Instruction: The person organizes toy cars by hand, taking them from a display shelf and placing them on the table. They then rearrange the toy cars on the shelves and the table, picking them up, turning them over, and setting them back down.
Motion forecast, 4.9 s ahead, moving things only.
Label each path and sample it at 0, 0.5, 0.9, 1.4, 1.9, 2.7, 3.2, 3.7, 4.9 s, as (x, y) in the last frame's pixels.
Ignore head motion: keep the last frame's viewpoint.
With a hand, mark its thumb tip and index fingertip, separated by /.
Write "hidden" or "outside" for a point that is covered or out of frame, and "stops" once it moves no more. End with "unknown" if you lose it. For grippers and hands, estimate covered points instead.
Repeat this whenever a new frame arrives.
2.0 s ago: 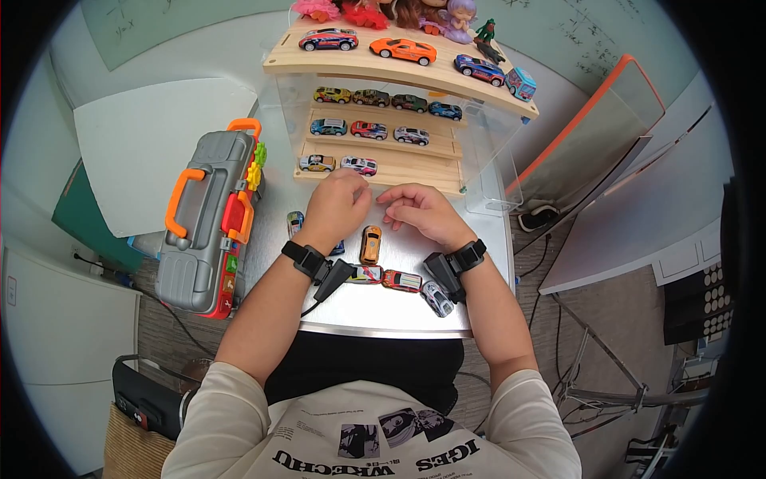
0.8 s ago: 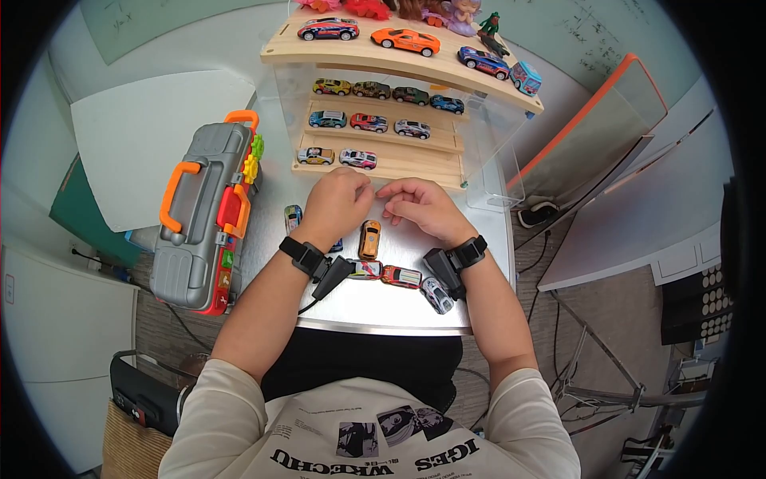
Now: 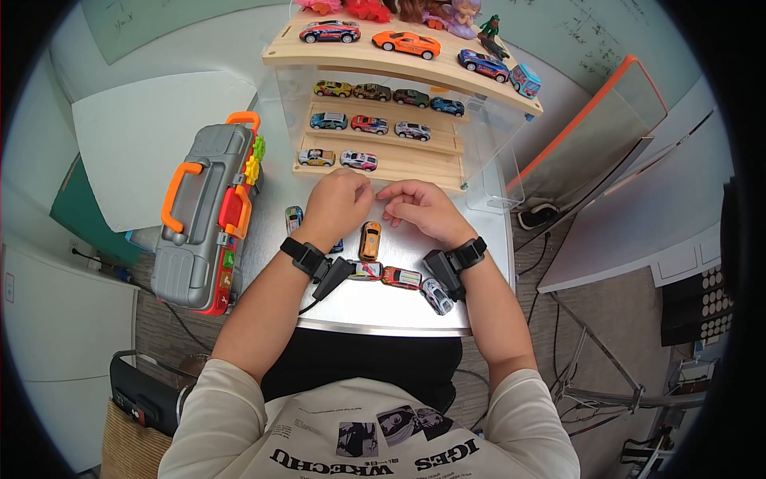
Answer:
yellow-orange toy car: (370, 241) (370, 241) (370, 241) (371, 226) (386, 186) (390, 192) (403, 188) (400, 164) (397, 165)
red toy car with white roof: (401, 278) (401, 278) (401, 278) (401, 278) (401, 278) (401, 278) (401, 278) (401, 278) (433, 181)
left hand: (368, 190)/(365, 185) (366, 185)/(364, 179) (361, 179)/(359, 174) (365, 180)/(364, 176) (375, 199)/(381, 166) (382, 199)/(381, 181) (380, 196)/(379, 188) (373, 195)/(372, 195) (371, 194)/(370, 195)
right hand: (390, 208)/(380, 199) (390, 208)/(379, 199) (395, 228)/(372, 210) (381, 237)/(374, 219) (398, 191)/(395, 171) (389, 205)/(387, 184) (400, 198)/(401, 185) (400, 172)/(403, 158) (427, 195)/(429, 181)

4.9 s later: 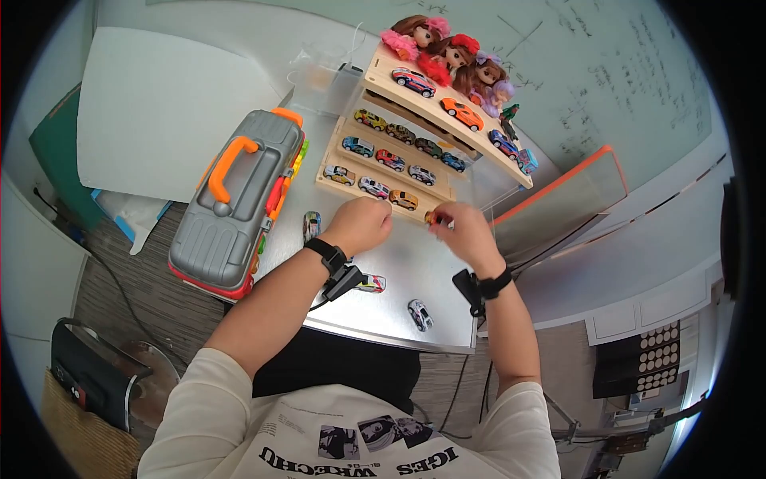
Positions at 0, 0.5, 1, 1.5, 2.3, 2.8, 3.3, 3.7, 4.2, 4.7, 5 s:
red toy car with white roof: (438, 219) (445, 185) (442, 184) (440, 183) (446, 186) stops
white, yellow and red toy car: (371, 284) (371, 284) (371, 284) (371, 284) (371, 284) (381, 274) (390, 228) (395, 222) (395, 217) (430, 204) (429, 209)
right hand: (434, 229)/(436, 219) (450, 186)/(450, 185) (443, 184)/(444, 183) (438, 182)/(441, 182) (376, 280)/(373, 262) (386, 279)/(387, 267) (395, 227)/(397, 231) (405, 219)/(399, 220) (408, 220)/(403, 216) (435, 210)/(440, 201) (436, 215)/(437, 207)

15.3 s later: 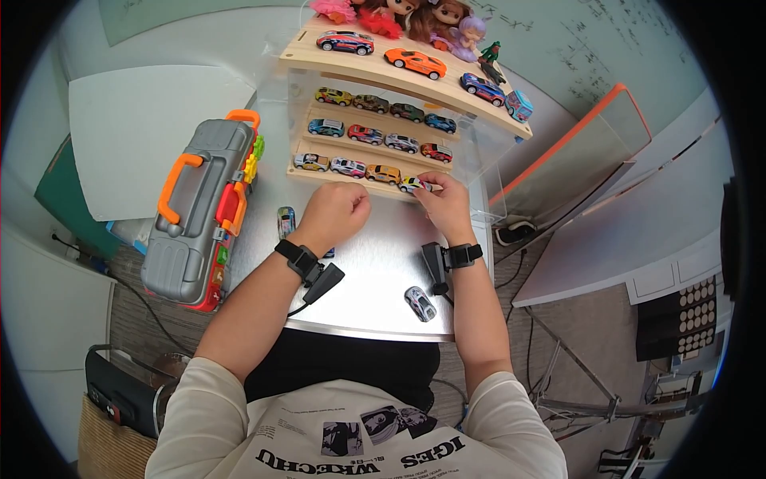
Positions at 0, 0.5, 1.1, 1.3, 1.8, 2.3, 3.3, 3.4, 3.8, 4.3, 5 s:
bright blue toy car: (329, 253) (329, 253) (329, 253) (329, 253) (329, 253) (329, 234) (335, 202) stops
gray, green and blue toy car: (286, 222) (286, 222) (286, 222) (286, 222) (288, 220) (290, 219) (311, 188) (311, 193) (308, 193) stops
left hand: (362, 200)/(362, 201) (363, 200)/(364, 200) (364, 200)/(363, 201) (367, 201)/(365, 199) (367, 203)/(367, 194) (324, 260)/(322, 221) (335, 224)/(336, 196) (331, 233)/(328, 205) (324, 239)/(321, 212) (319, 242)/(317, 210) (316, 242)/(315, 201)
right hand: (417, 191)/(418, 179) (434, 187)/(428, 173) (434, 183)/(428, 173) (412, 204)/(407, 203) (402, 216)/(400, 218) stops

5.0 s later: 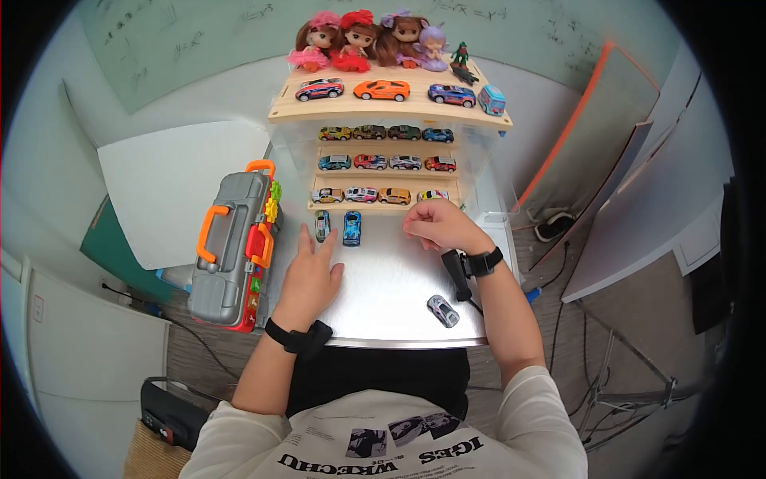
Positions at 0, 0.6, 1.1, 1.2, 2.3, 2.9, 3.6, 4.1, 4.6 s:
silver toy sports car: (443, 311) (431, 297) (388, 224) (384, 229) stops
left hand: (337, 266)/(330, 230) (329, 224)/(319, 221) (326, 224)/(315, 218) (325, 223)/(315, 216) (387, 202)/(376, 211) (386, 222)/(377, 235) (406, 242)/(394, 251) (403, 239)/(392, 246) (387, 234)/(374, 223)
right hand: (407, 228)/(408, 233) (423, 286)/(438, 279) (383, 234)/(392, 219) (382, 240)/(384, 222) (408, 205)/(408, 210) (402, 212)/(403, 218) (403, 218)/(404, 223) (400, 219)/(400, 223) (407, 212)/(407, 217)

